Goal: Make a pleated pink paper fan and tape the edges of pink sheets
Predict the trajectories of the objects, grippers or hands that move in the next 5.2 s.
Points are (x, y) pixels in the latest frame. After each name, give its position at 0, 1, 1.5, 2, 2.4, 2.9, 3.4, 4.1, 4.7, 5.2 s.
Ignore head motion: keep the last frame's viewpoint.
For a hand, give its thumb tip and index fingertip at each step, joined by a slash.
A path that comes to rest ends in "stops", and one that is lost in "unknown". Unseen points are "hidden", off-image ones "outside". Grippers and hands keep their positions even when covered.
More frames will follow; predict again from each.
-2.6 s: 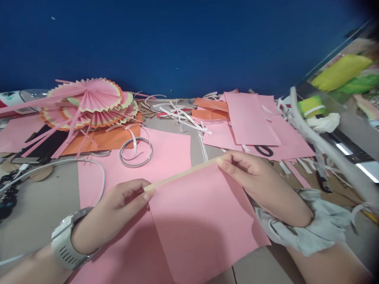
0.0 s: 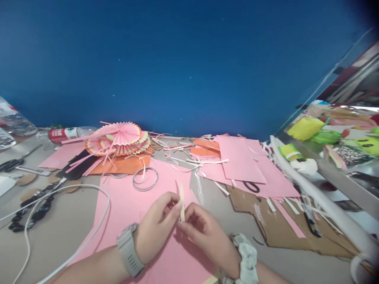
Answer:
narrow pale yellow paper strip with tape: (182, 209) (187, 203) (195, 202) (188, 198) (185, 193) stops
left hand: (181, 204)/(184, 211) (177, 197)/(181, 204) (188, 213)/(188, 212) (185, 206)/(186, 215) (185, 205)/(188, 210) (186, 205)/(188, 214) (185, 205)/(188, 217) (185, 205)/(189, 215) (186, 205)/(189, 219) (184, 205)/(191, 213)
right hand: (179, 221)/(185, 224) (184, 208)/(183, 215) (192, 202)/(193, 211) (195, 214)/(188, 200) (195, 213)/(183, 198) stops

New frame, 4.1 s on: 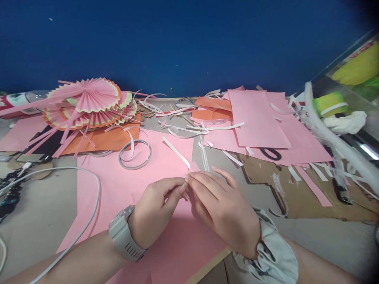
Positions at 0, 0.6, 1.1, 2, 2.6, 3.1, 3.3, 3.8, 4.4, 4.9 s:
left hand: (186, 185)/(192, 195) (188, 186)/(192, 201) (186, 185)/(195, 192) (188, 186)/(193, 198) (186, 186)/(196, 194) (186, 186)/(196, 188) (186, 186)/(196, 191) (186, 186)/(193, 196) stops

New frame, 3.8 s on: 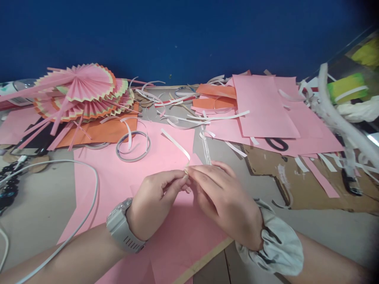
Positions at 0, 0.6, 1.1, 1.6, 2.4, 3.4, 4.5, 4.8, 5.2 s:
left hand: (186, 178)/(193, 188) (186, 178)/(194, 184) (187, 178)/(193, 185) (187, 177)/(195, 182) (188, 178)/(196, 183) (187, 178)/(194, 187) (191, 188)/(198, 191) (193, 176)/(195, 184) (208, 160)/(211, 170)
right hand: (199, 184)/(185, 173) (200, 184)/(185, 173) (199, 184)/(185, 173) (199, 184)/(186, 173) (199, 186)/(184, 172) (199, 186)/(184, 174) (208, 193)/(188, 185) (207, 189)/(187, 176) (221, 176)/(204, 162)

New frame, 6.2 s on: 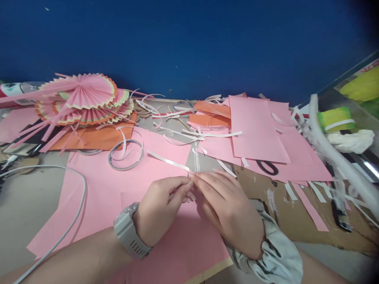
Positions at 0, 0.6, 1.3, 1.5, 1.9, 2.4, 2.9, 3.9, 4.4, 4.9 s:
narrow pale yellow paper strip with tape: (188, 170) (188, 170) (187, 170) (187, 171) (189, 171) (189, 173) (199, 184) (191, 182) (182, 174) (181, 173)
left hand: (191, 184)/(201, 190) (192, 182)/(201, 184) (192, 184)/(200, 193) (192, 184)/(199, 196) (192, 185)/(199, 194) (192, 187)/(198, 195) (197, 191)/(207, 194) (192, 184)/(203, 187) stops
right hand: (204, 195)/(190, 179) (205, 194)/(189, 179) (205, 196)/(190, 180) (204, 195)/(191, 180) (206, 195)/(192, 180) (204, 196)/(189, 182) (207, 190)/(198, 184) (210, 195)/(191, 181) (209, 198)/(188, 181) (212, 196)/(190, 181)

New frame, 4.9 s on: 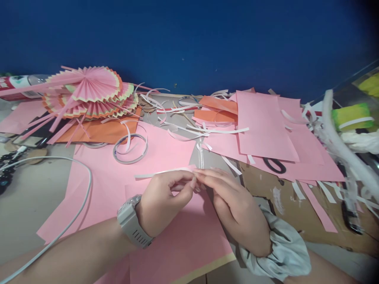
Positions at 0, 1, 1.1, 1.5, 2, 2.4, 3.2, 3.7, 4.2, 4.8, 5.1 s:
narrow pale yellow paper strip with tape: (185, 168) (186, 169) (187, 169) (188, 170) (197, 176) (197, 175) (197, 175) (196, 175) (197, 178) stops
left hand: (194, 181)/(206, 181) (196, 179)/(208, 180) (197, 179)/(208, 180) (198, 180)/(207, 180) (198, 183)/(208, 183) (198, 180)/(208, 181) (198, 180)/(207, 181) (198, 180)/(207, 182) (197, 182)/(206, 184) (195, 185)/(204, 191) (195, 186)/(205, 191)
right hand: (216, 191)/(195, 176) (208, 185)/(196, 175) (209, 186)/(195, 176) (210, 187)/(196, 176) (206, 186)/(197, 179) (208, 185)/(196, 174) (208, 186)/(197, 175) (208, 185)/(196, 175) (206, 186)/(197, 178) (207, 183)/(197, 184) (207, 183)/(197, 184)

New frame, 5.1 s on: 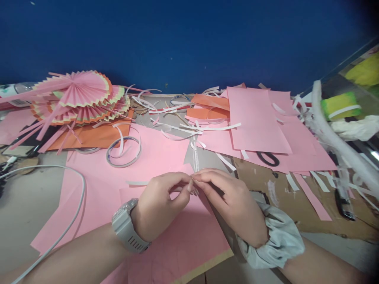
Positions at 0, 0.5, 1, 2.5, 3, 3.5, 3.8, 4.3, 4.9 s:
left hand: (189, 185)/(200, 189) (189, 186)/(200, 189) (190, 185)/(201, 188) (194, 185)/(206, 182) (195, 187)/(204, 185) (195, 188)/(201, 189) (194, 186)/(201, 187) (194, 186)/(201, 189) (193, 185)/(205, 186)

